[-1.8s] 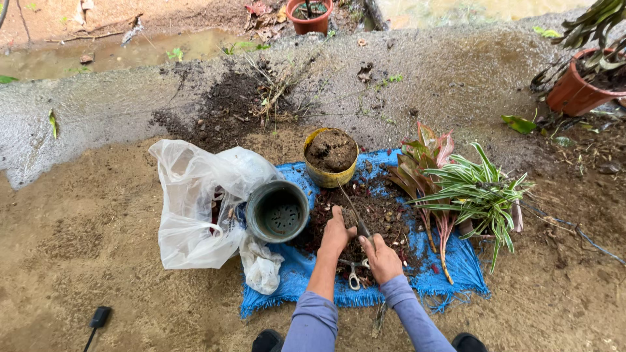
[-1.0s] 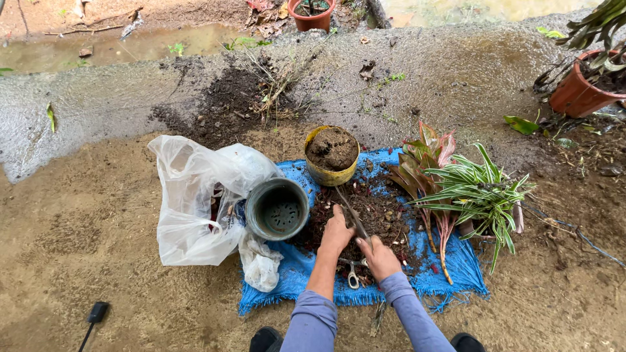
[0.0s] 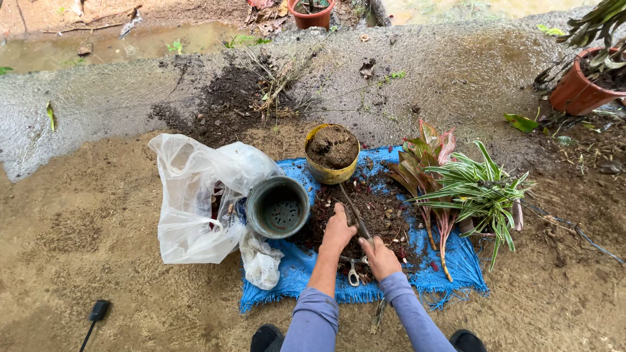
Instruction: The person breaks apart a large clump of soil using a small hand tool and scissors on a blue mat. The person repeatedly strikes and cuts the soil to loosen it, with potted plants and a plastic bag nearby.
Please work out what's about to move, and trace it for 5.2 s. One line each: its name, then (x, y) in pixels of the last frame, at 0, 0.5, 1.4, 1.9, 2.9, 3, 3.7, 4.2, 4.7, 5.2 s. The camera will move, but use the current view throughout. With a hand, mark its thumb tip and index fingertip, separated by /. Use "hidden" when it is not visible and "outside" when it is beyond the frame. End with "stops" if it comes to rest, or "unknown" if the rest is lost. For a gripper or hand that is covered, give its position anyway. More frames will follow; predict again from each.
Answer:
long knife with wooden handle: (360, 221) (361, 219) (360, 220) (361, 222) (370, 213) (358, 224) (361, 212) (365, 201) stops
left hand: (356, 228)/(341, 210) (357, 227)/(341, 209) (354, 227)/(341, 211) (354, 228)/(344, 211) (345, 209)/(340, 211) stops
right hand: (361, 239)/(371, 245) (366, 234)/(374, 245) (362, 239)/(370, 241) (363, 241)/(370, 246) (373, 237)/(377, 244) (362, 245)/(371, 251) (365, 235)/(368, 235) (369, 226)/(370, 227) (364, 231)/(368, 229) (362, 228)/(364, 232)

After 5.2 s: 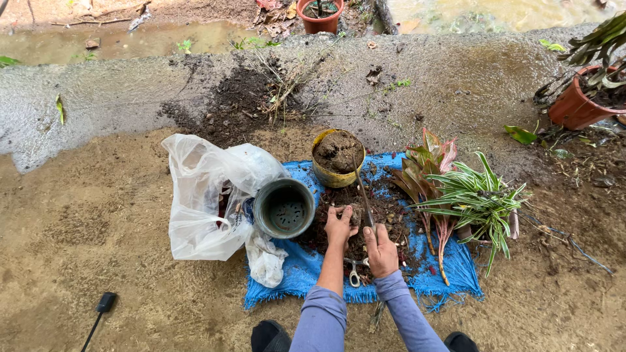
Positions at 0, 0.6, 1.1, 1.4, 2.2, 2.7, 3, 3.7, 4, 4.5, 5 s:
long knife with wooden handle: (368, 207) (368, 211) (371, 211) (362, 217) (373, 214) (369, 217) (371, 220) (371, 214) (363, 224) (369, 230) (364, 232)
large clump of soil: (350, 214) (351, 214) (352, 215) (351, 216) (353, 216) (353, 216) (353, 218) (353, 215) (351, 217) (352, 215) (346, 236)
left hand: (349, 207)/(346, 211) (349, 207)/(345, 211) (349, 208)/(345, 212) (349, 207)/(346, 212) (351, 208)/(346, 212) (351, 208)/(346, 212) (351, 208)/(347, 212) (351, 208)/(347, 212) (352, 208)/(348, 213) (351, 208)/(347, 212) (345, 220)/(350, 223)
right hand: (369, 231)/(370, 234) (370, 233)/(370, 237) (374, 234)/(371, 241) (368, 236)/(373, 244) (373, 237)/(376, 239) (373, 240)/(376, 239) (372, 240)/(375, 245) (371, 234)/(374, 236) (368, 244)/(373, 254) (370, 249)/(375, 261) (371, 252)/(374, 254)

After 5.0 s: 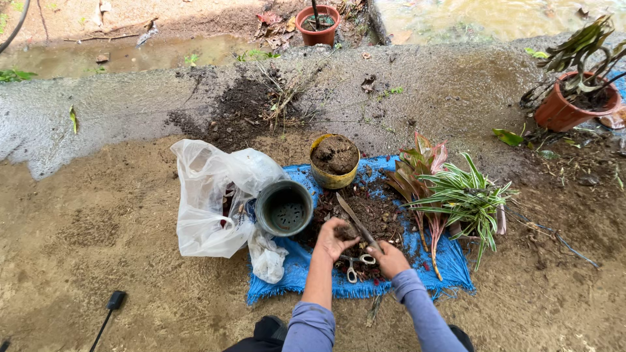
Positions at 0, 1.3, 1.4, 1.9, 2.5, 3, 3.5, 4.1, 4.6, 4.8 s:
left hand: (343, 217)/(347, 221) (327, 200)/(335, 199) (329, 198)/(338, 199) (337, 200)/(345, 208) (338, 202)/(346, 210) (342, 202)/(348, 211) (341, 202)/(346, 210) (342, 202)/(348, 210) (344, 206)/(350, 215) (343, 204)/(351, 209)
right hand: (368, 247)/(371, 249) (391, 251)/(374, 226) (393, 249)/(374, 224) (386, 250)/(373, 227) (387, 251)/(373, 228) (377, 242)/(373, 228) (383, 250)/(374, 228) (387, 251)/(376, 231) (381, 246)/(374, 235) (380, 242)/(377, 231)

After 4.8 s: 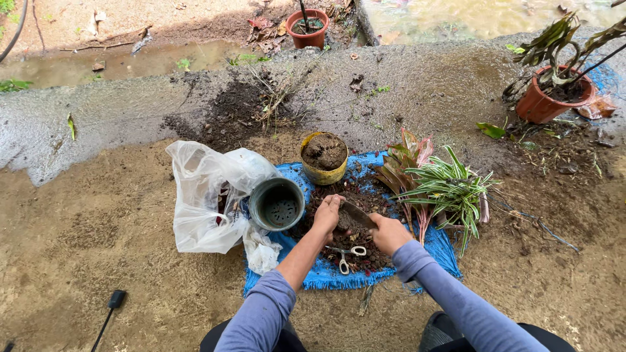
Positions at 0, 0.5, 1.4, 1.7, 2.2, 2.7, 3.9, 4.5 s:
large clump of soil: (344, 219) (342, 221) (342, 222) (345, 222) (340, 223) (347, 222) (334, 201) (323, 198)
left hand: (336, 195)/(344, 200) (331, 193)/(339, 203) (336, 198)/(341, 205) (340, 199)/(345, 203) (335, 198)/(341, 207) (341, 198)/(346, 200) (342, 202)/(325, 195) (337, 195)/(311, 198)

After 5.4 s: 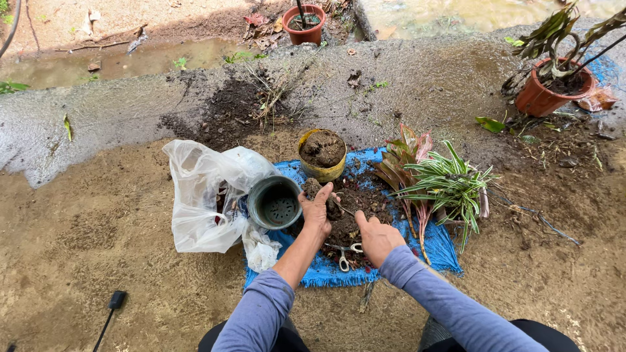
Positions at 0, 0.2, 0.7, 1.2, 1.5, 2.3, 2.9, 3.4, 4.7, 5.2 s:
right hand: (369, 232)/(363, 218) (362, 229)/(362, 220) (368, 235)/(361, 221) (369, 229)/(362, 218) (367, 231)/(361, 218) (367, 234)/(362, 222) (361, 230)/(357, 220) (357, 229)/(358, 223) (371, 228)/(368, 219) (360, 230)/(359, 223)

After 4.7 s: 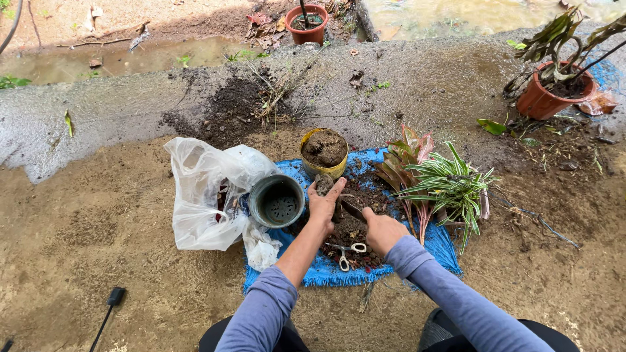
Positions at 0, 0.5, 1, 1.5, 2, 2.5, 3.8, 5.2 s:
long knife with wooden handle: (356, 212) (349, 212) (344, 218) (339, 218) (343, 216) (341, 217) (349, 218) (342, 219)
large clump of soil: (324, 186) (316, 187) (315, 193) (312, 200) (311, 201) (314, 198) (323, 200) (307, 198)
left hand: (342, 182)/(321, 180) (326, 183)/(314, 187) (317, 186)/(321, 191) (317, 194)/(326, 200) (315, 193)/(321, 196) (323, 194)/(324, 197) (334, 202)/(328, 200) (315, 197)/(314, 199)
right hand: (373, 227)/(370, 218) (362, 228)/(361, 222) (359, 232)/(358, 229) (356, 236)/(354, 227) (356, 229)/(355, 225) (355, 232)/(354, 228) (351, 229)/(356, 224) (354, 232)/(355, 229)

